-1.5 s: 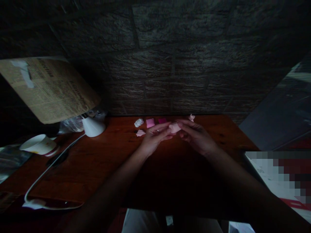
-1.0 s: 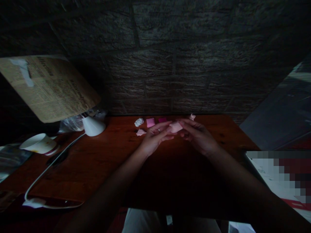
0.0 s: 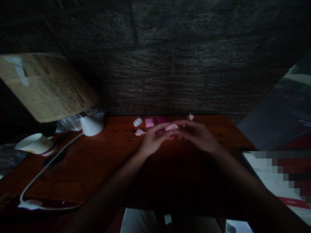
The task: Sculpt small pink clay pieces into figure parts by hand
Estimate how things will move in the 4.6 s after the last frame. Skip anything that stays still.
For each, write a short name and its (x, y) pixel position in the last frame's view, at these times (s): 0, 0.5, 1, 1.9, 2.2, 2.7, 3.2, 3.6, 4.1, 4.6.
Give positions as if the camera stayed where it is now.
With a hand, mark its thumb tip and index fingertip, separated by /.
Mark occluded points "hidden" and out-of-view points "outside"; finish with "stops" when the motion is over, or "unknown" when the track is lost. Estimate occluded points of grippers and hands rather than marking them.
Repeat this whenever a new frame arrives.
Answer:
left hand: (173, 133)/(173, 124) (175, 136)/(175, 128) (173, 130)/(176, 128) (168, 128)/(171, 127) (169, 127)/(172, 127) (169, 128)/(171, 127) (169, 127)/(170, 125) (172, 131)/(171, 125) (175, 134)/(173, 125) (178, 135)/(177, 130)

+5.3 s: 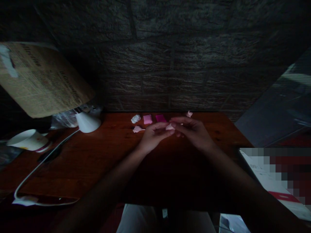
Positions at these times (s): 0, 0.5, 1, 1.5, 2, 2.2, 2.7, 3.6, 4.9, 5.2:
right hand: (172, 125)/(169, 122) (170, 127)/(168, 125) (173, 124)/(171, 119) (171, 124)/(170, 123) (174, 125)/(173, 123) (173, 124)/(173, 124) (172, 129)/(170, 127) (172, 128)/(172, 126) (167, 129)/(166, 129) (167, 129)/(165, 129)

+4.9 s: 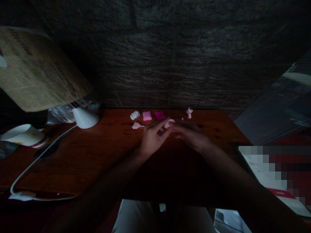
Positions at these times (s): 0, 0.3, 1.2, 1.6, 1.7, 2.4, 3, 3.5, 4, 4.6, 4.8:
left hand: (171, 129)/(171, 119) (170, 129)/(172, 118) (171, 128)/(172, 117) (171, 128)/(173, 121) (171, 129)/(173, 121) (173, 129)/(172, 120) (170, 124)/(166, 114) (172, 128)/(175, 118) (174, 130)/(176, 122) (174, 132)/(173, 125) (175, 134)/(173, 127)
right hand: (168, 126)/(166, 126) (167, 125)/(165, 126) (170, 120)/(166, 125) (168, 124)/(166, 128) (169, 124)/(166, 127) (172, 119)/(168, 125) (175, 119)/(173, 113) (172, 123)/(170, 119) (173, 124)/(169, 120) (174, 129)/(168, 125) (174, 130)/(169, 127)

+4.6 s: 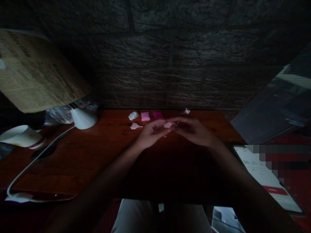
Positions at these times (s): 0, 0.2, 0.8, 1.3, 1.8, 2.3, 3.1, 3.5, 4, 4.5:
left hand: (171, 131)/(170, 124) (173, 133)/(171, 126) (172, 129)/(174, 126) (171, 126)/(174, 126) (171, 129)/(172, 122) (168, 121)/(171, 124) (171, 127)/(169, 121) (170, 127)/(169, 121) (171, 128)/(169, 118) (168, 125)/(169, 118)
right hand: (171, 128)/(166, 124) (171, 129)/(167, 126) (173, 129)/(167, 123) (173, 128)/(168, 124) (173, 122)/(169, 118) (172, 123)/(168, 119) (172, 122)/(169, 119) (174, 122)/(170, 117) (175, 120)/(171, 115) (173, 125)/(171, 118)

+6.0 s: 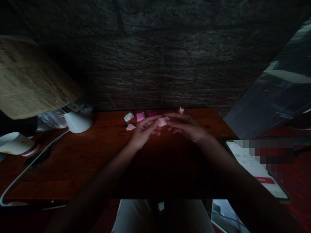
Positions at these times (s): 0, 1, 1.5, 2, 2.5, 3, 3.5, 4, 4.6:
left hand: (160, 122)/(162, 117) (161, 124)/(163, 118) (162, 124)/(162, 116) (165, 127)/(163, 119) (164, 124)/(164, 119) (164, 125)/(165, 119) (161, 120)/(162, 119) (160, 122)/(161, 121) (164, 126)/(163, 121)
right hand: (166, 123)/(163, 117) (165, 121)/(162, 118) (167, 118)/(164, 116) (167, 118)/(163, 119) (166, 124)/(162, 117) (166, 122)/(162, 120) (161, 126)/(160, 121) stops

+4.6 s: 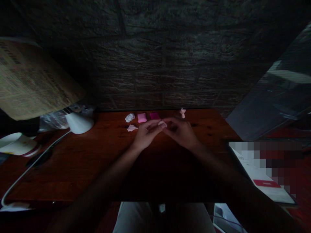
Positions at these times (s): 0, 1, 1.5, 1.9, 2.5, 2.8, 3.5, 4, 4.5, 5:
left hand: (165, 127)/(164, 122) (163, 126)/(162, 121) (161, 124)/(161, 119) (161, 122)/(160, 120) (162, 122)/(161, 120) (162, 122)/(161, 119) (160, 121)/(160, 117) (160, 121)/(161, 119) stops

